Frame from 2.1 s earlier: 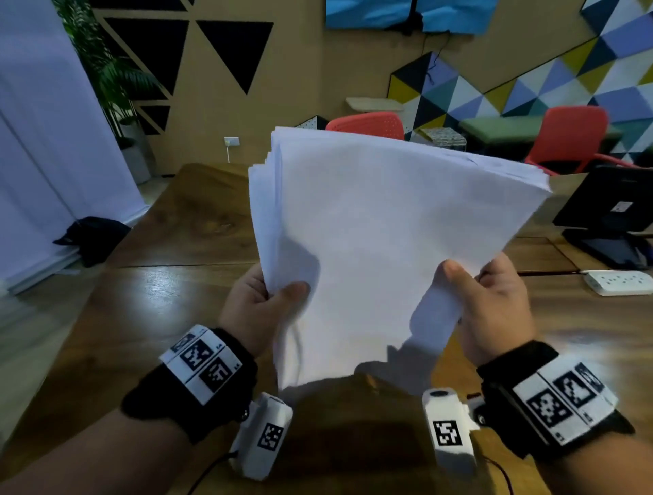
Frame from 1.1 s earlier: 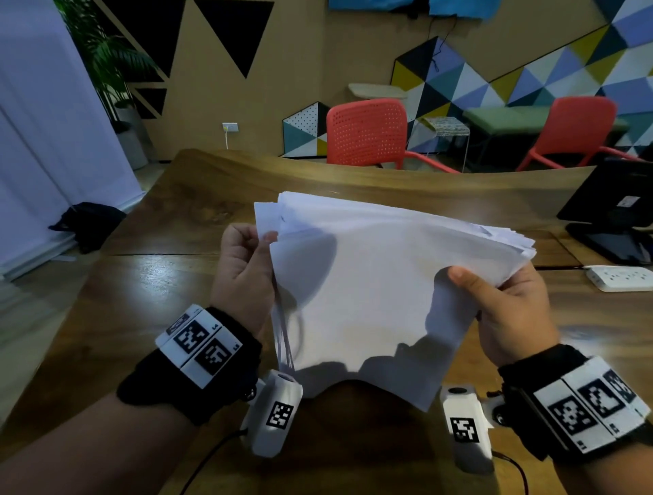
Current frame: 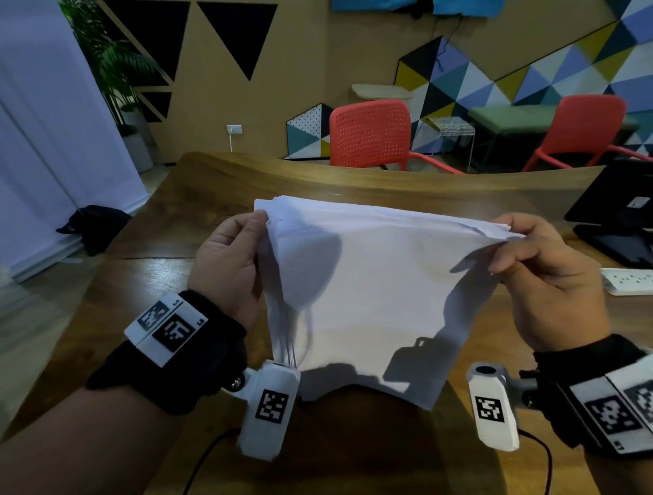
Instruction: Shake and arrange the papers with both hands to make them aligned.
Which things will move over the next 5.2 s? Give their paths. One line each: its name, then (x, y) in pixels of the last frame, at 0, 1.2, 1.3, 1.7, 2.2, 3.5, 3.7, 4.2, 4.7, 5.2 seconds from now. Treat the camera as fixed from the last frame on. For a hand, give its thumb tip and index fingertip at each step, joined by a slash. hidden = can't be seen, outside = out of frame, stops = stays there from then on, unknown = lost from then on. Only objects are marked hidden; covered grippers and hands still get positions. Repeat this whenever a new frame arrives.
stack of white papers: (375, 298) (368, 299) (369, 297) (379, 296) (353, 295) (372, 288) (368, 289) (359, 290) (377, 278) (374, 304)
left hand: (261, 211)/(274, 219) (328, 295)/(314, 275) (334, 293)/(321, 261) (336, 277)/(328, 259) (324, 269)/(317, 249) (319, 275)/(320, 260) (324, 275)/(314, 265) (297, 280)/(257, 216) (327, 268)/(300, 231) (314, 218)/(303, 211)
right hand: (490, 257)/(494, 268) (468, 260)/(468, 244) (471, 265)/(473, 255) (473, 254)/(472, 228) (382, 243)/(373, 250) (485, 214)/(464, 203) (513, 256)/(509, 175) (420, 249)/(416, 248) (424, 259)/(456, 224) (438, 297)/(480, 253)

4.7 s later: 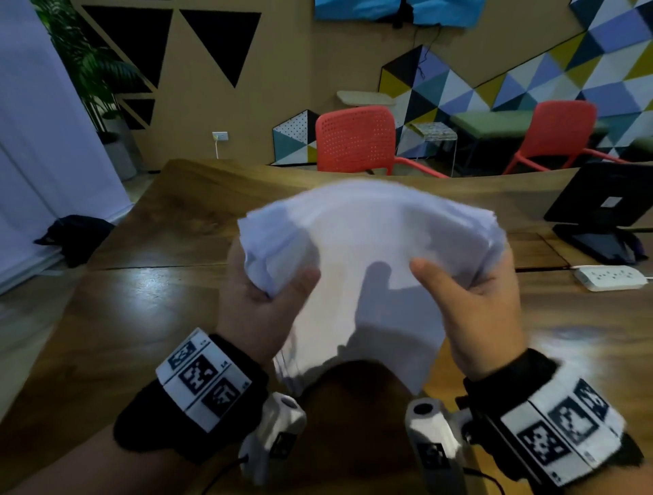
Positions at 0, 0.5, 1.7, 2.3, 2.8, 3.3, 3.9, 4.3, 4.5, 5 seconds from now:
stack of white papers: (365, 281) (363, 307) (358, 302) (404, 286) (379, 249) (360, 300) (349, 313) stops
left hand: (316, 272)/(288, 236) (301, 223)/(290, 216) (315, 295)/(282, 226) (291, 324)/(284, 318) (269, 280)/(260, 270) (257, 306)/(250, 299) (260, 289)/(247, 275) (247, 275)/(250, 282) (252, 263)/(257, 275) (269, 292)/(257, 289)
right hand: (410, 260)/(440, 226) (424, 297)/(464, 253) (486, 194)/(484, 209) (464, 206)/(463, 198) (484, 262)/(494, 247) (472, 298)/(473, 277) (455, 270)/(465, 274) (457, 275)/(474, 278) (458, 271)/(468, 274) (456, 270)/(459, 280)

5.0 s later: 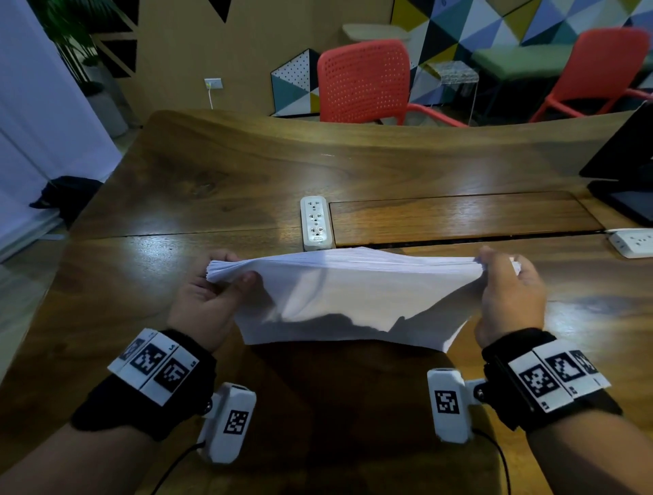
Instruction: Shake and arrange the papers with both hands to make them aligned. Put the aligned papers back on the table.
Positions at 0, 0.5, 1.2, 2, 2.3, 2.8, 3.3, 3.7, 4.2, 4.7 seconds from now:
stack of white papers: (357, 296) (358, 284) (364, 216) (358, 266) (362, 255) (344, 337) (341, 357) (344, 360) (342, 362) (341, 355)
left hand: (261, 272)/(244, 269) (292, 227)/(294, 201) (246, 241)/(233, 216) (259, 198)/(249, 176) (275, 252)/(276, 243) (281, 328)/(279, 332) (281, 349)/(280, 355) (279, 353)/(278, 356) (277, 402)/(281, 400) (274, 394)/(277, 389)
right hand: (485, 244)/(488, 256) (410, 257)/(416, 245) (448, 246)/(485, 198) (486, 208)/(514, 183) (448, 261)/(436, 257) (394, 313)/(402, 323) (395, 354)/(392, 358) (408, 403)/(402, 398) (425, 412)/(409, 399) (423, 408)/(406, 393)

